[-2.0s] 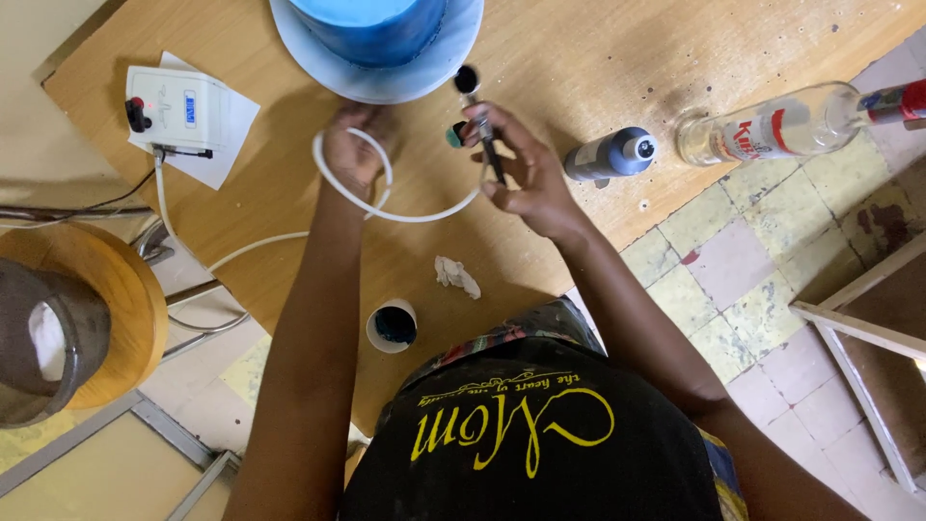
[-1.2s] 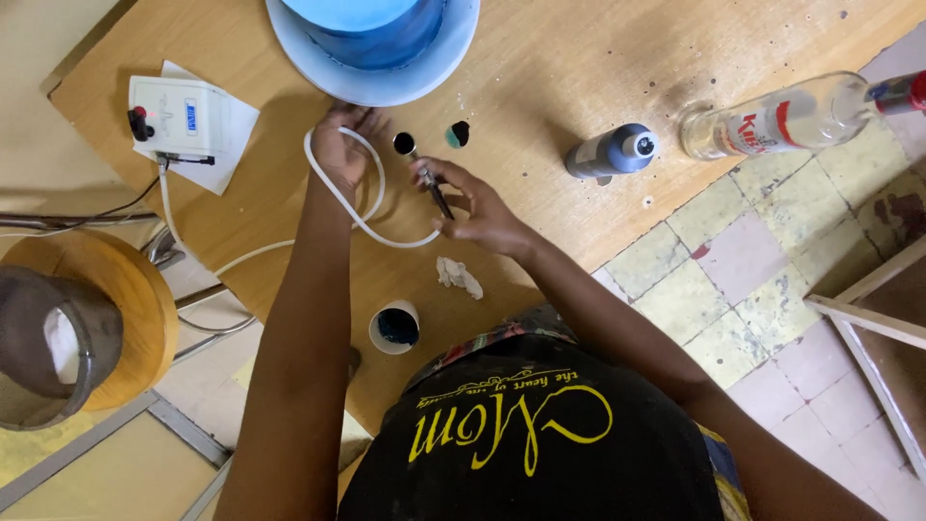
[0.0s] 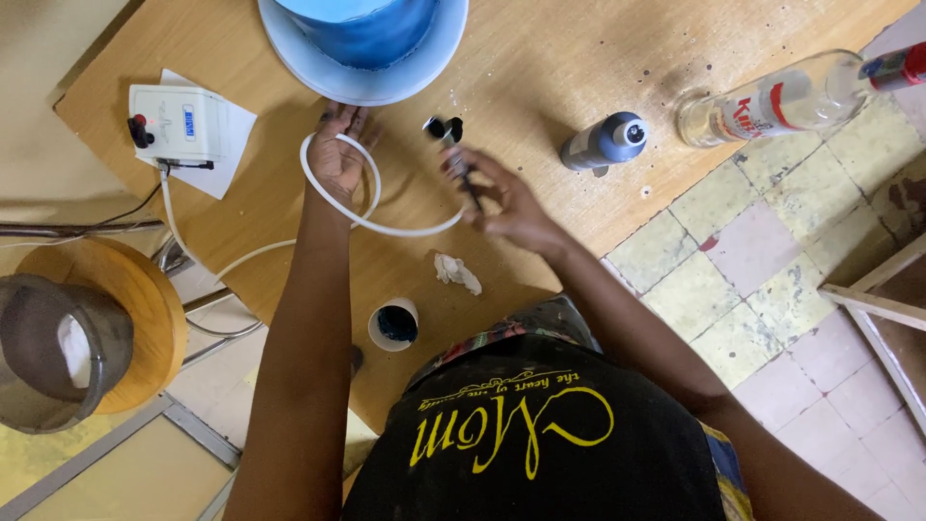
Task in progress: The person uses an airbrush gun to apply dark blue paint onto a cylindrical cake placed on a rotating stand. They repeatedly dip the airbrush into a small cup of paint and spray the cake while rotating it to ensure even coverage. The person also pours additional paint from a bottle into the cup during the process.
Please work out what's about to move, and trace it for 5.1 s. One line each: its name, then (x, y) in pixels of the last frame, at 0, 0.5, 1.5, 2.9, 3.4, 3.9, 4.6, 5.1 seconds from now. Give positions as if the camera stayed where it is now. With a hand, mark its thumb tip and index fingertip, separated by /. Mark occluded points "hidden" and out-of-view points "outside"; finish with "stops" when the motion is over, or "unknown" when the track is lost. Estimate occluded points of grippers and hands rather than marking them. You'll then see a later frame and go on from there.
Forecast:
silver and black airbrush gun: (457, 162) (456, 164) (432, 185) (457, 143) (479, 119) (464, 141) (429, 170) (426, 173)
white airbrush hose: (362, 223) (365, 222) (374, 227) (363, 216) (370, 212) (365, 212) (364, 220) (381, 228)
left hand: (349, 121)/(341, 96) (353, 118)/(342, 95) (384, 126)/(376, 98) (355, 123)/(348, 95) (363, 122)/(353, 99) (346, 121)/(339, 93) (355, 114)/(343, 97) (386, 120)/(379, 104)
right hand: (465, 215)/(449, 148) (465, 220)/(447, 154) (444, 238)/(426, 166) (467, 199)/(446, 134) (480, 190)/(467, 107) (461, 211)/(451, 127) (435, 231)/(423, 152) (435, 227)/(423, 160)

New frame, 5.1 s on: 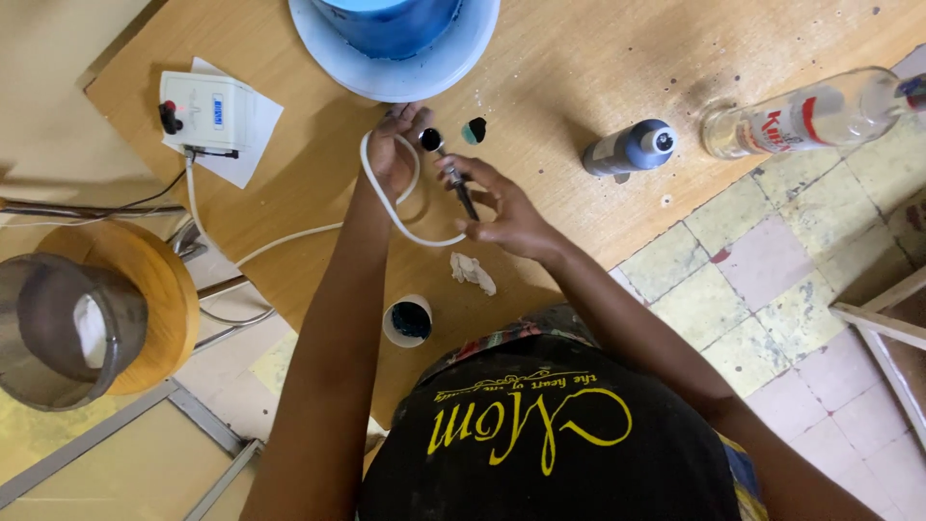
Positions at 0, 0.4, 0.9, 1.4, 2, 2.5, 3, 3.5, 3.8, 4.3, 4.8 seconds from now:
silver and black airbrush gun: (450, 171) (485, 135) (485, 146) (472, 139) (442, 133) (423, 146) (475, 105) (420, 156) (452, 132) (460, 121) (449, 122)
blue cylindrical cake: (388, 22) (384, 19) (365, 16) (355, 11) (280, 0) outside outside (253, 11) outside outside outside
round white cake turntable: (395, 81) (396, 80) (401, 79) (401, 77) (411, 96) (427, 91) (427, 94) (411, 99) (420, 95) (421, 93) (426, 91)
white airbrush hose: (398, 224) (376, 202) (407, 218) (390, 208) (421, 240) (418, 220) (432, 206) (396, 229) (430, 231) (416, 207) (431, 217)
left hand: (409, 117)/(403, 101) (356, 110)/(353, 83) (418, 116)/(412, 100) (366, 101)/(358, 89) (442, 136)/(433, 120) (419, 111)/(410, 95) (386, 123)/(376, 126) (359, 108)/(357, 116) (421, 125)/(421, 115) (375, 105)/(375, 105) (446, 120)/(446, 111)
right hand: (456, 226)/(448, 158) (484, 177)/(474, 125) (480, 208)/(474, 135) (483, 213)/(467, 118) (477, 185)/(455, 110) (452, 199)/(442, 125) (498, 153)/(494, 88) (440, 201)/(431, 134) (472, 180)/(468, 110) (479, 168)/(475, 100) (467, 171)/(460, 101)

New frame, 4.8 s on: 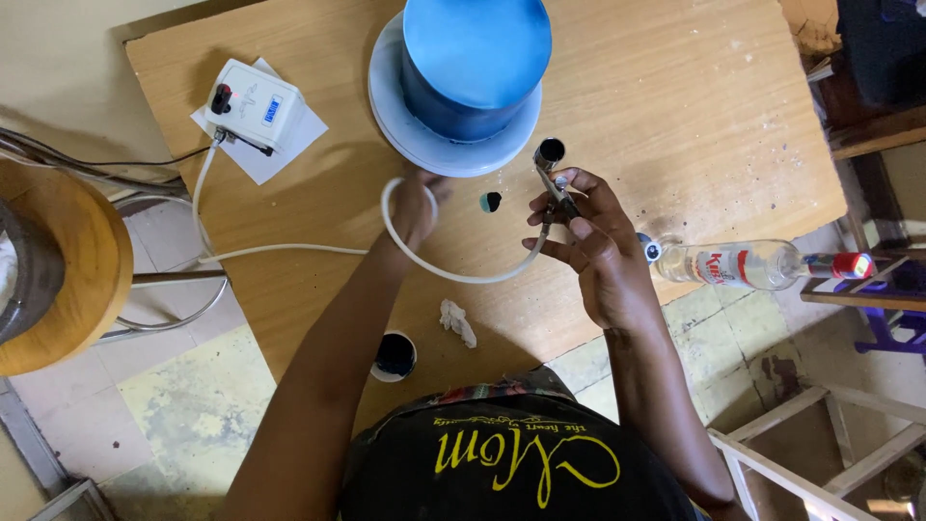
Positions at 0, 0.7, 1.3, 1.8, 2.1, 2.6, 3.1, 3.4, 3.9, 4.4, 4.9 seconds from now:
silver and black airbrush gun: (556, 190) (548, 179) (539, 182) (532, 186) (575, 147) (582, 106) (565, 127) (619, 88) (567, 156) (563, 185) (556, 149)
white airbrush hose: (424, 265) (424, 258) (427, 272) (421, 274) (430, 255) (435, 239) (448, 255) (466, 237) (438, 267) (420, 256) (435, 267)
left hand: (464, 187)/(464, 180) (449, 177)/(451, 168) (457, 185)/(457, 178) (452, 185)/(456, 175) (443, 179)/(442, 172) (431, 184)/(428, 172) (445, 193)/(458, 201) (423, 176)/(454, 191) (410, 177)/(433, 186) (402, 157)/(420, 155) (455, 181)/(470, 185)
right hand: (575, 228)/(556, 177) (569, 213)/(550, 167) (560, 217)/(542, 169) (555, 224)/(536, 175) (597, 177)/(580, 139) (627, 114)/(570, 90) (621, 123)/(555, 118) (654, 100)/(610, 80) (614, 174)/(560, 154) (603, 212)/(557, 170) (607, 180)/(555, 131)

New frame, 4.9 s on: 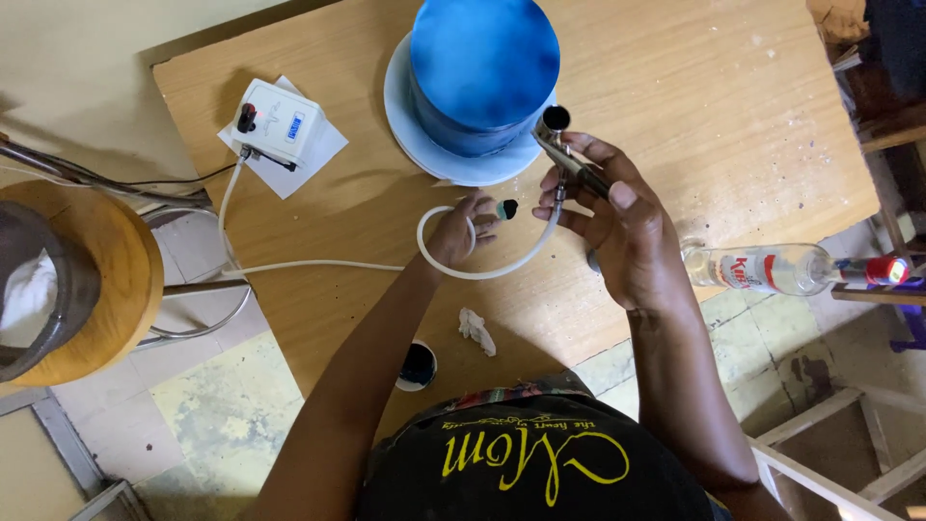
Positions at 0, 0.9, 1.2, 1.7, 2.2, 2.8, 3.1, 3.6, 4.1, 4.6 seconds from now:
silver and black airbrush gun: (567, 161) (555, 177) (569, 190) (570, 154) (520, 140) (538, 87) (533, 150) (570, 154) (569, 212) (569, 276)
blue cylindrical cake: (482, 72) (483, 72) (485, 71) (484, 74) (487, 76) (487, 76) (487, 76) (487, 76) (487, 76) (521, 73)
white airbrush hose: (450, 272) (445, 272) (434, 262) (431, 258) (414, 263) (416, 245) (420, 262) (427, 256) (420, 261) (405, 278)
left hand: (468, 187)/(483, 190) (469, 185)/(483, 191) (421, 167)/(433, 163) (421, 171)/(431, 169) (411, 174)/(428, 164) (416, 170)/(431, 166) (417, 169)/(430, 166) (413, 175)/(429, 163) (427, 175)/(431, 167) (470, 205)/(476, 198)
right hand: (619, 193)/(566, 141) (603, 213)/(563, 164) (621, 215)/(579, 173) (618, 169)/(580, 135) (555, 157)/(526, 132) (569, 96)/(545, 80) (572, 164)/(537, 141) (609, 183)/(568, 140) (593, 268)/(563, 199) (561, 331)/(570, 253)

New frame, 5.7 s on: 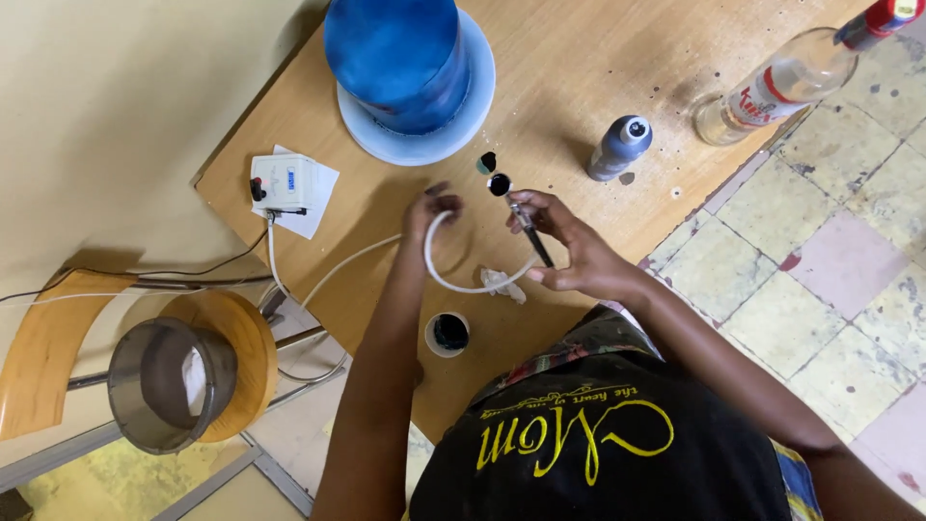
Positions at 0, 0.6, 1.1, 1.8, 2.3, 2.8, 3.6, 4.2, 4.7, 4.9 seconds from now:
silver and black airbrush gun: (521, 219) (477, 200) (476, 202) (478, 213) (474, 186) (490, 45) (470, 64) (459, 118) (452, 172) (465, 199)
white airbrush hose: (443, 282) (422, 267) (428, 269) (428, 272) (431, 272) (465, 254) (478, 262) (465, 278) (454, 261) (465, 306)
left hand: (442, 195)/(448, 184) (415, 178)/(412, 166) (426, 178)/(427, 164) (433, 175)/(435, 166) (437, 176)/(430, 170) (429, 176)/(419, 168) (432, 186)/(422, 164) (442, 178)/(438, 170) (450, 165)/(474, 171) (467, 179)/(484, 194)
right hand: (528, 279)/(515, 196) (482, 251)/(469, 181) (481, 248)/(471, 188) (480, 259)/(470, 196) (477, 241)/(466, 167) (509, 62)/(496, 40) (488, 84)/(479, 56) (474, 137)/(462, 106) (453, 206)/(468, 178) (457, 223)/(482, 225)

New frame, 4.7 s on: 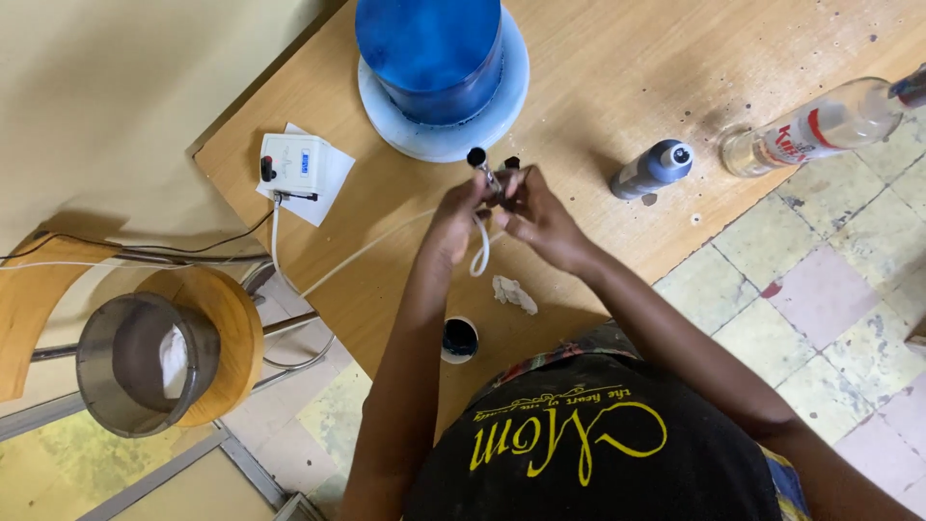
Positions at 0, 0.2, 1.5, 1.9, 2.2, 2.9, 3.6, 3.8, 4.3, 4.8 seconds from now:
silver and black airbrush gun: (489, 178) (498, 207) (473, 217) (476, 217) (476, 213) (504, 205) (531, 179) (500, 211) stops
blue cylindrical cake: (430, 54) (430, 54) (430, 54) (430, 54) (430, 54) (430, 54) (417, 74) (418, 77) stops
white airbrush hose: (477, 269) (484, 316) (474, 303) (471, 302) (475, 309) (473, 285) (441, 266) (430, 271) stops
left hand: (486, 170)/(507, 178) (502, 186)/(515, 202) (466, 201)/(473, 222) (471, 213)/(470, 217) (473, 203)/(484, 210) (494, 196)/(501, 202) (419, 162)/(417, 160) (450, 167)/(448, 162) (426, 164)/(425, 161) (429, 159)/(425, 160)
right hand: (493, 216)/(507, 187) (490, 232)/(513, 236) (514, 249)/(513, 236) (521, 251)/(520, 238) (514, 254)/(519, 251) (494, 255)/(502, 188) (530, 220)/(527, 168) (501, 251)/(495, 195) (498, 256)/(493, 195) (502, 259)/(497, 194)

